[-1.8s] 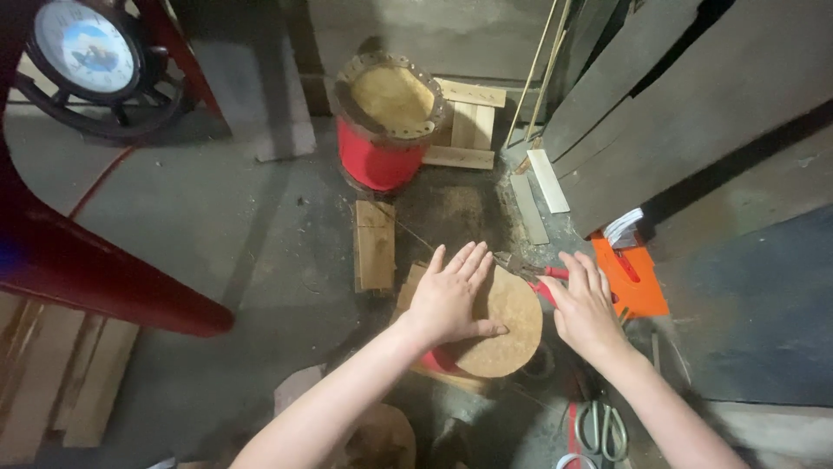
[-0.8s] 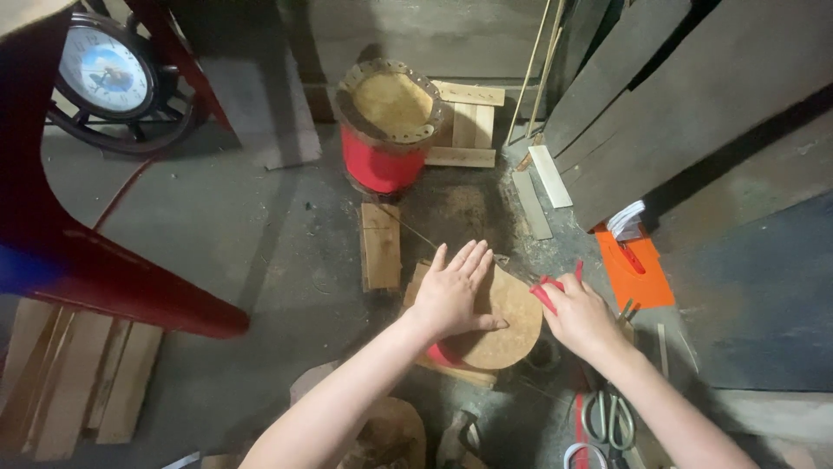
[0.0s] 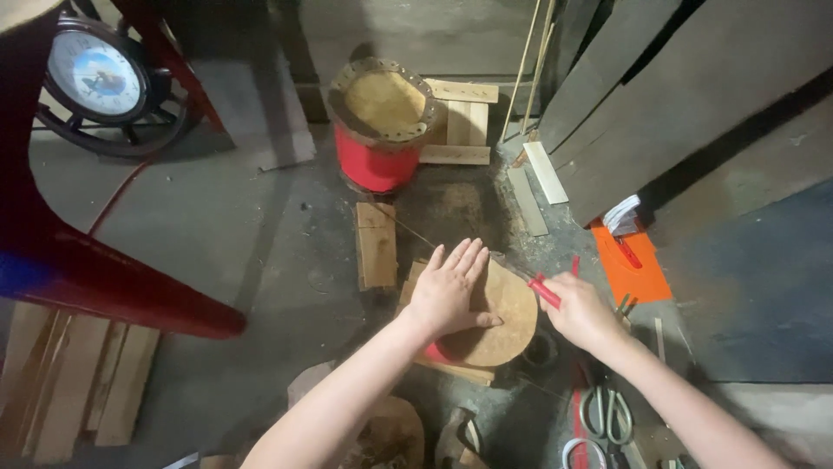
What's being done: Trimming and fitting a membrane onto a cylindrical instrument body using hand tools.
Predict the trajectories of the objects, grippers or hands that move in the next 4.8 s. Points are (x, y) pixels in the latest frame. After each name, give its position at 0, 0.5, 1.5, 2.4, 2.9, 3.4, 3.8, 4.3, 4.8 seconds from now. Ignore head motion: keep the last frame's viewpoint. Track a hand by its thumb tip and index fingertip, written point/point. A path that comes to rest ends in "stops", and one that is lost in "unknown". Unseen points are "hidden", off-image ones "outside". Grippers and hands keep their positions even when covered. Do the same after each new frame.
round tan hide membrane: (489, 313) (490, 312) (448, 450) outside outside outside outside outside outside
red-handled pliers: (536, 284) (536, 286) (524, 415) (523, 455) (528, 468) (514, 460) (504, 457) outside (418, 400)
left hand: (493, 326)/(484, 251) (497, 327)/(486, 250) (468, 408)/(458, 422) (472, 458)/outside outside outside outside outside (374, 438)/(376, 430)
right hand: (546, 302)/(546, 306) (550, 317)/(544, 317) (533, 427)/(538, 419) outside outside outside/(542, 466) outside (605, 439)/(592, 393) outside

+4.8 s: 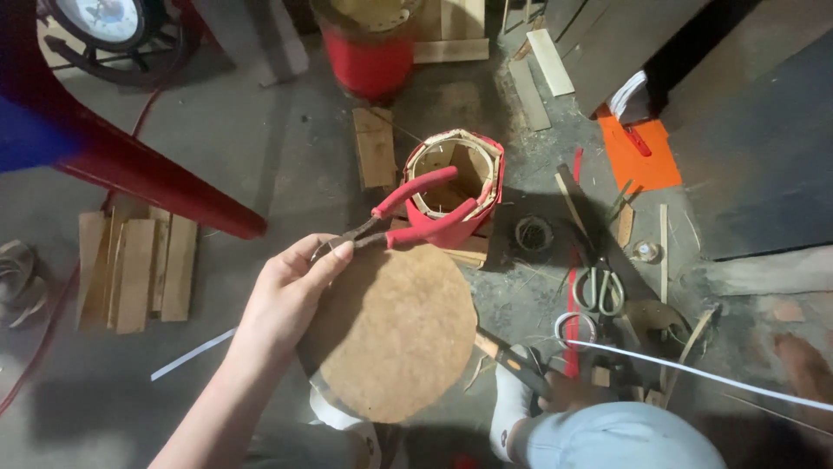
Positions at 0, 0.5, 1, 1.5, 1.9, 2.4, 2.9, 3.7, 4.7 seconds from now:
round tan hide membrane: (391, 334) (381, 333) (347, 325) (385, 325) (425, 337) (427, 332) (415, 314) (415, 306) (434, 321)
red-handled pliers: (388, 227) (386, 224) (349, 217) (403, 218) (467, 246) (458, 267) (475, 285) (481, 290) (546, 280)
hammer with black grip and wooden neck: (510, 361) (559, 330) (574, 315) (583, 319) stops
left hand: (349, 252)/(354, 252) (344, 250)/(348, 253) (297, 247)/(317, 247) (355, 243)/(365, 244) (419, 255)/(435, 254) (419, 291)/(428, 251) (409, 271)/(411, 251) (407, 264)/(418, 250) (422, 270)/(426, 252)
right hand: (584, 395)/(588, 401) (569, 438)/(572, 433) (536, 320)/(543, 326) (610, 356)/(623, 338) (770, 348)/(760, 316) (454, 275)/(467, 232) (482, 299)/(482, 262) (487, 309)/(467, 270) (481, 279)/(481, 241)

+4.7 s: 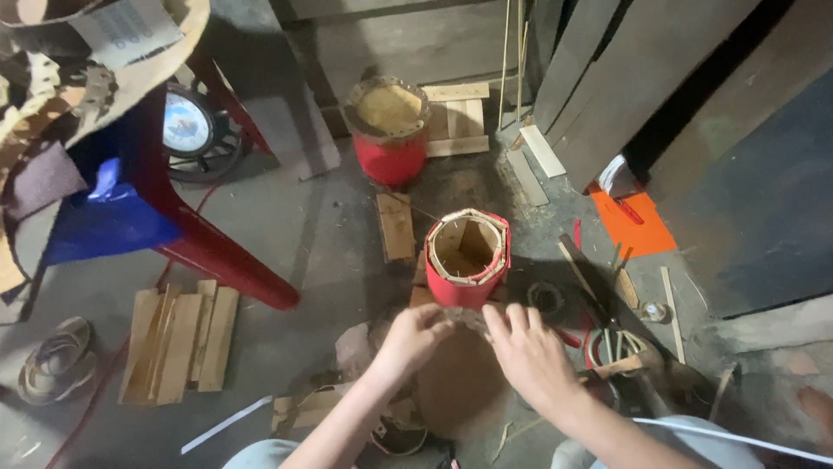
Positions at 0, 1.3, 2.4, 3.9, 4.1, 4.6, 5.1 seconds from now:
round tan hide membrane: (458, 375) (432, 327) (464, 318) (377, 283) (379, 279) (359, 268) (343, 270)
red-handled pliers: (553, 334) (508, 364) (471, 380) hidden hidden (500, 399) (489, 387)
left hand: (446, 329)/(448, 314) (409, 301)/(419, 287) (450, 313)/(451, 303) (346, 287)/(324, 246) (338, 281)/(330, 255) (321, 271)/(315, 253) (292, 259)/(302, 253)
right hand: (497, 336)/(494, 302) (504, 314)/(500, 324) (491, 353)/(491, 321) (577, 315)/(583, 325) (566, 328)/(575, 324) (507, 377)/(507, 375) (503, 300)/(496, 301)

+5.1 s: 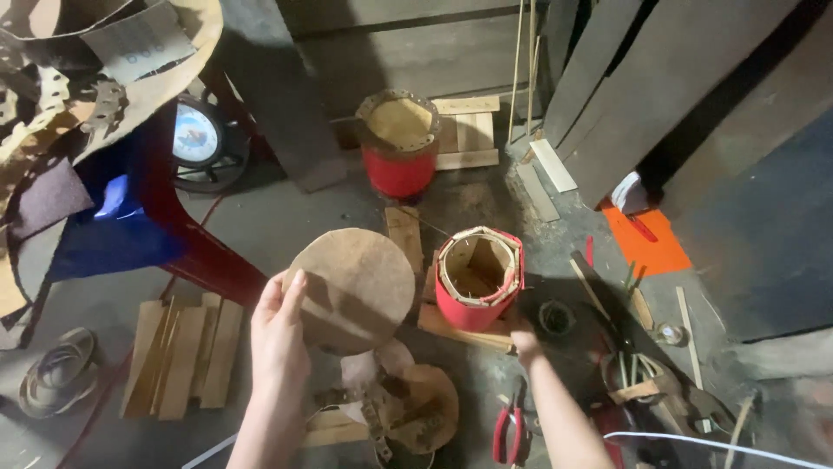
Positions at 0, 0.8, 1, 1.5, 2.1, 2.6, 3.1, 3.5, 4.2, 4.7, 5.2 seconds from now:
round tan hide membrane: (349, 290) (343, 282) (352, 295) (429, 382) (444, 413) (413, 404) (407, 377) (388, 352) (466, 294) (536, 242) (499, 286)
open red drum body: (478, 276) (478, 276) (478, 276) (475, 282) (489, 310) (497, 323) (492, 325) (475, 320) (472, 313) (467, 301) (467, 301)
small wooden slat pallet: (469, 309) (466, 304) (470, 307) (466, 306) (477, 324) (489, 340) (483, 339) (468, 336) (466, 326) stops
left hand: (298, 279)/(308, 272) (293, 276)/(303, 267) (313, 267)/(316, 274) (416, 321)/(411, 312) (434, 352)/(437, 351) (402, 339)/(400, 340) (387, 288)/(393, 283) (353, 270)/(378, 277) (402, 263)/(428, 272) (420, 275)/(418, 262) (436, 314)/(430, 295)
right hand: (508, 315)/(501, 316) (504, 335)/(501, 341) (515, 327)/(522, 327) (514, 310)/(506, 306) (520, 337)/(519, 324) (551, 325)/(555, 318) (519, 372)/(521, 371) (516, 362)/(516, 367) (499, 297)/(505, 268) (573, 245)/(576, 246) (536, 279)/(534, 274)

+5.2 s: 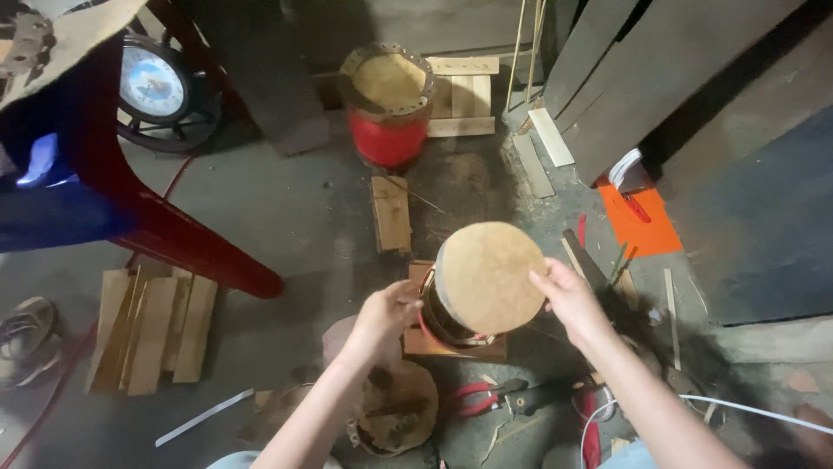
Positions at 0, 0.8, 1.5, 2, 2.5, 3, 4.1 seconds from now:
round tan hide membrane: (491, 278) (544, 243) (519, 247) (499, 263) (475, 294) stops
open red drum body: (452, 313) (462, 297) (465, 296) (456, 308) (451, 318) stops
left hand: (423, 308)/(417, 286) (441, 330)/(409, 274) (446, 350)/(422, 269) (434, 349)/(409, 272) (420, 316)/(415, 301) (426, 317)/(422, 309) (426, 314)/(417, 287)
right hand: (531, 272)/(529, 265) (578, 239)/(575, 247) (539, 245)/(534, 257) (546, 244)/(546, 245) (512, 274)/(510, 273) (512, 285)/(517, 263) (510, 284)/(517, 269)

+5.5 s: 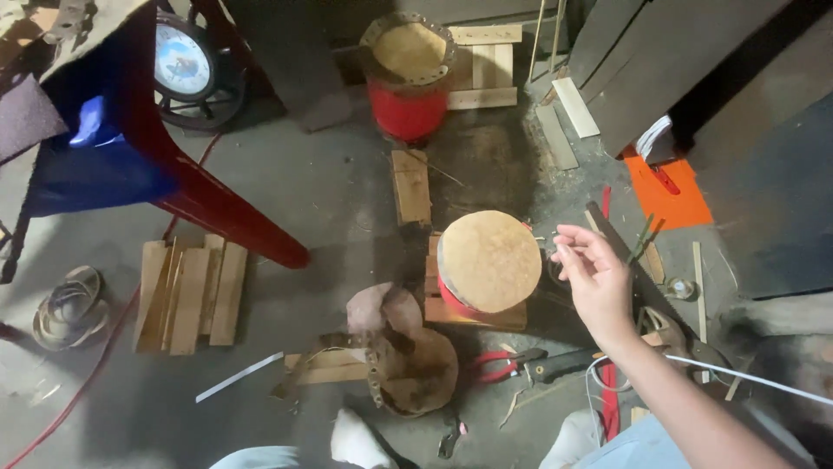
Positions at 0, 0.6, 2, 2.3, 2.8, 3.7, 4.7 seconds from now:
perforated leather strip: (423, 371) (423, 371) (432, 351) (418, 370) (406, 362) (409, 399) (384, 356)
left hand: outside/(407, 464) (257, 303)/(293, 276) (327, 269)/(336, 254) (327, 268)/(335, 253) (386, 347)/(369, 345) (418, 386)/(415, 384) (404, 403)/(413, 385)
right hand: (562, 249)/(560, 228) (457, 390)/(449, 378) (441, 371)/(434, 372) (438, 388)/(432, 375) (435, 380)/(427, 349) (494, 368)/(488, 368) (565, 267)/(568, 269)

